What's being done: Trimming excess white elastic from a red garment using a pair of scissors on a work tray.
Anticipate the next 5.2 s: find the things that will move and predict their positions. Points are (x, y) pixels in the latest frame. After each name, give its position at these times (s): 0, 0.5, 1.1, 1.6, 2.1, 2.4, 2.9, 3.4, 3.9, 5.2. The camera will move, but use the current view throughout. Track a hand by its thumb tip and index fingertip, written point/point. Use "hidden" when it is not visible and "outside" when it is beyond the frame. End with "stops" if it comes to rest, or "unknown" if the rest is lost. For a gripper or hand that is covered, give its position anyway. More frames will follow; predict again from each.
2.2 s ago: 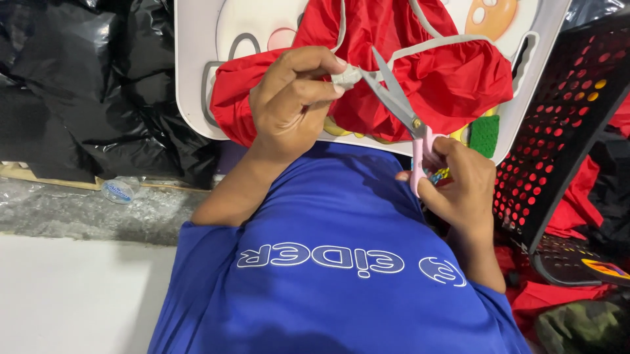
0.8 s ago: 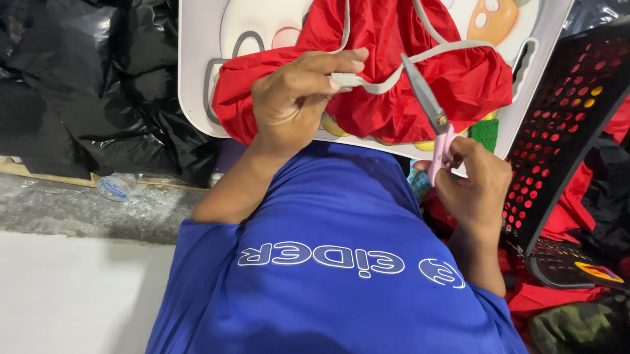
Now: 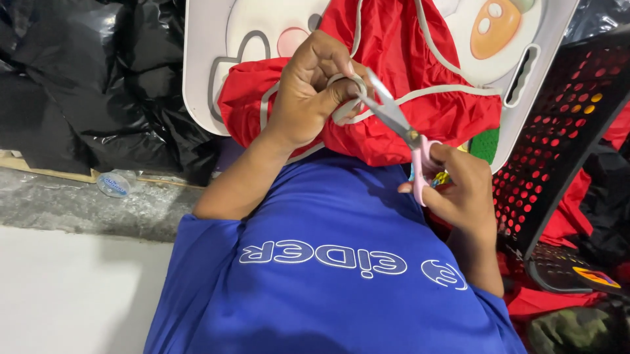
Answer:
pink-handled scissors: (412, 136) (415, 128) (402, 130) (473, 67) (541, 64) (462, 72) (484, 49) (461, 52) (473, 74) (467, 68)
red garment with white elastic: (372, 88) (373, 90) (370, 91) (379, 97) stops
left hand: (359, 83)/(346, 75) (361, 85)/(366, 68) (341, 64)/(344, 60) (378, 95)/(377, 92) (372, 92)/(373, 89) (379, 96)/(382, 90) (387, 98)/(388, 90) (381, 89)/(377, 88) (382, 91)/(377, 91) (374, 83)/(367, 87)
right hand: (400, 183)/(431, 162) (402, 171)/(425, 165) (387, 171)/(417, 158) (390, 114)/(434, 104) (431, 93)/(471, 92) (393, 105)/(434, 100) (407, 92)/(434, 83) (391, 95)/(423, 94) (394, 104)/(438, 103) (405, 117)/(442, 109)

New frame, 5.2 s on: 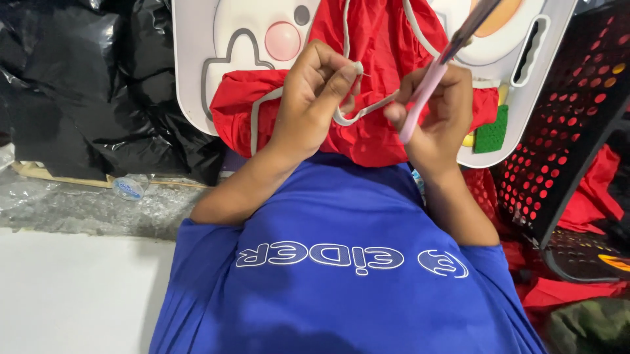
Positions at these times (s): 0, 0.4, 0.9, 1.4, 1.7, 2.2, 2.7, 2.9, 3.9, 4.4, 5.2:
pink-handled scissors: (454, 45) (404, 107) (405, 102) (407, 104) (411, 105) (427, 99) (446, 46) (462, 19) (454, 5) (441, 20) (367, 87)
red garment with white elastic: (362, 88) (356, 93) (356, 93) (356, 96) (357, 95) (359, 96) (367, 98) (366, 97) (368, 84) (336, 46) (318, 36)
left hand: (353, 70)/(347, 75) (343, 59)/(342, 69) (345, 67)/(344, 73) (342, 74)/(341, 77) (343, 71)/(338, 75) (343, 68)/(342, 71) (365, 96)/(366, 82) (356, 84)/(363, 80) (364, 69)/(369, 68) (317, 14)/(319, 23) (293, 26)/(303, 29)
right hand: (391, 104)/(431, 92) (383, 149)/(423, 131) (402, 133)/(428, 127) (421, 132)/(429, 134) (423, 132)/(431, 138) (386, 148)/(425, 132) (375, 113)/(425, 84) (397, 86)/(428, 67) (390, 66)/(424, 55) (387, 85)/(422, 63) (355, 122)/(386, 120)

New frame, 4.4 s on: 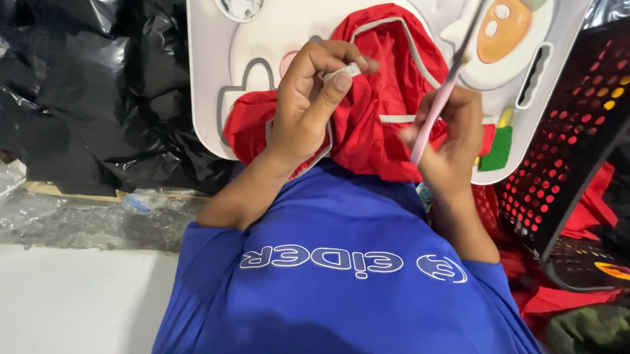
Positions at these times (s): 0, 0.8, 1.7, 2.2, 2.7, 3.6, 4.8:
pink-handled scissors: (456, 67) (380, 116) (393, 127) (396, 126) (423, 137) (428, 133) (449, 82)
red garment with white elastic: (362, 102) (343, 91) (360, 112) (372, 113) (385, 137) (393, 141) (385, 130)
left hand: (345, 76)/(346, 81) (320, 82)/(328, 83) (340, 110)/(343, 104) (353, 111)/(358, 110) (371, 133)/(376, 131) (378, 143)/(384, 143) (383, 131)/(390, 119)
right hand: (405, 125)/(437, 103) (369, 148)/(400, 147) (371, 168)/(410, 158) (383, 155)/(422, 156) (390, 181)/(433, 166) (411, 174)/(433, 169) (405, 128)/(437, 117)

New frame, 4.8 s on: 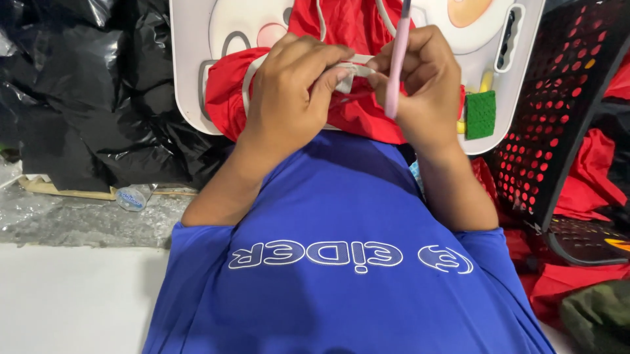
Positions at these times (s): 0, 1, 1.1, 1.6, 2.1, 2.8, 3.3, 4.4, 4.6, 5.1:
pink-handled scissors: (405, 15) (417, 88) (401, 101) (394, 109) (394, 109) (396, 111) (429, 79) (393, 110) (392, 111) (411, 101)
left hand: (343, 66)/(347, 50) (334, 71)/(339, 77) (331, 69)/(338, 77) (335, 75)/(339, 80) (335, 76)/(334, 90) (335, 78)/(338, 84) (339, 83)/(336, 87) (311, 99)/(329, 104) (311, 99)/(325, 105) (331, 83)/(332, 98)
right hand: (368, 71)/(397, 54) (393, 157)/(425, 116) (383, 162)/(416, 128) (383, 162)/(419, 139) (399, 153)/(423, 142) (387, 170)/(414, 131) (396, 142)/(425, 120) (396, 147)/(427, 134) (391, 149)/(426, 134) (396, 163)/(421, 129)

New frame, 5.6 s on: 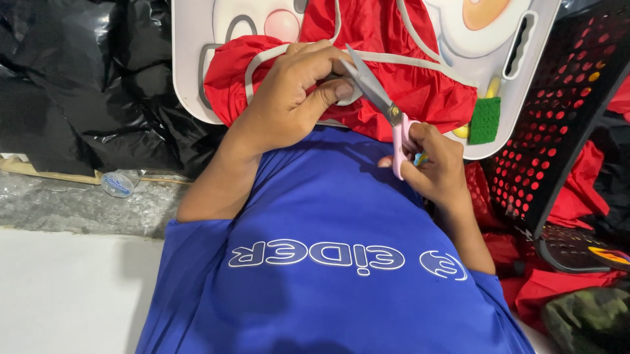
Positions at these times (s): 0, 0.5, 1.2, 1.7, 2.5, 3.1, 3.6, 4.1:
pink-handled scissors: (394, 113) (449, 96) (408, 110) (414, 107) (433, 100) (431, 107) (419, 111) (415, 109)
left hand: (353, 85)/(362, 84) (350, 80)/(339, 49) (345, 91)/(342, 38) (350, 91)/(340, 37) (350, 85)/(339, 35) (346, 76)/(326, 32) (336, 60)/(312, 25) (333, 57)/(330, 47)
right hand: (378, 162)/(411, 145) (412, 151)/(451, 128) (398, 153)/(439, 138) (430, 140)/(443, 144) (401, 151)/(433, 130) (400, 157)/(440, 137) (397, 150)/(438, 146) (392, 155)/(430, 145)

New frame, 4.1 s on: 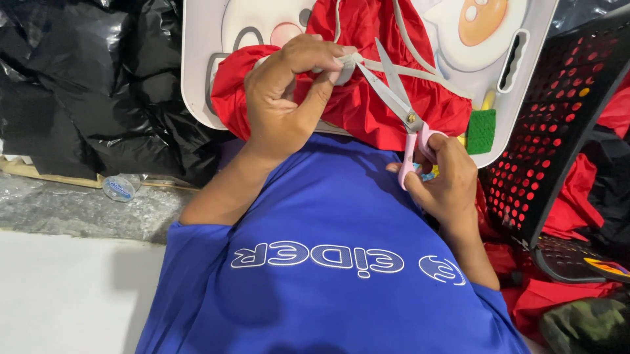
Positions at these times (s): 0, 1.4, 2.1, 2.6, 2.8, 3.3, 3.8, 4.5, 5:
red garment with white elastic: (357, 73) (344, 76) (339, 77) (336, 76) (337, 77) (338, 77) (337, 75) stops
left hand: (336, 69)/(334, 59) (332, 70)/(315, 77) (331, 69)/(311, 69) (330, 65)/(311, 55) (334, 72)/(314, 60) (333, 79)/(319, 66) (335, 79)/(317, 59) (332, 68)/(331, 62) (333, 72)/(336, 52)
right hand: (390, 163)/(427, 154) (390, 151)/(420, 169) (410, 150)/(420, 163) (394, 163)/(421, 157) (389, 166)/(424, 159) (386, 162)/(423, 168) (393, 161)/(428, 168) (391, 158)/(428, 154) (390, 153)/(426, 153)

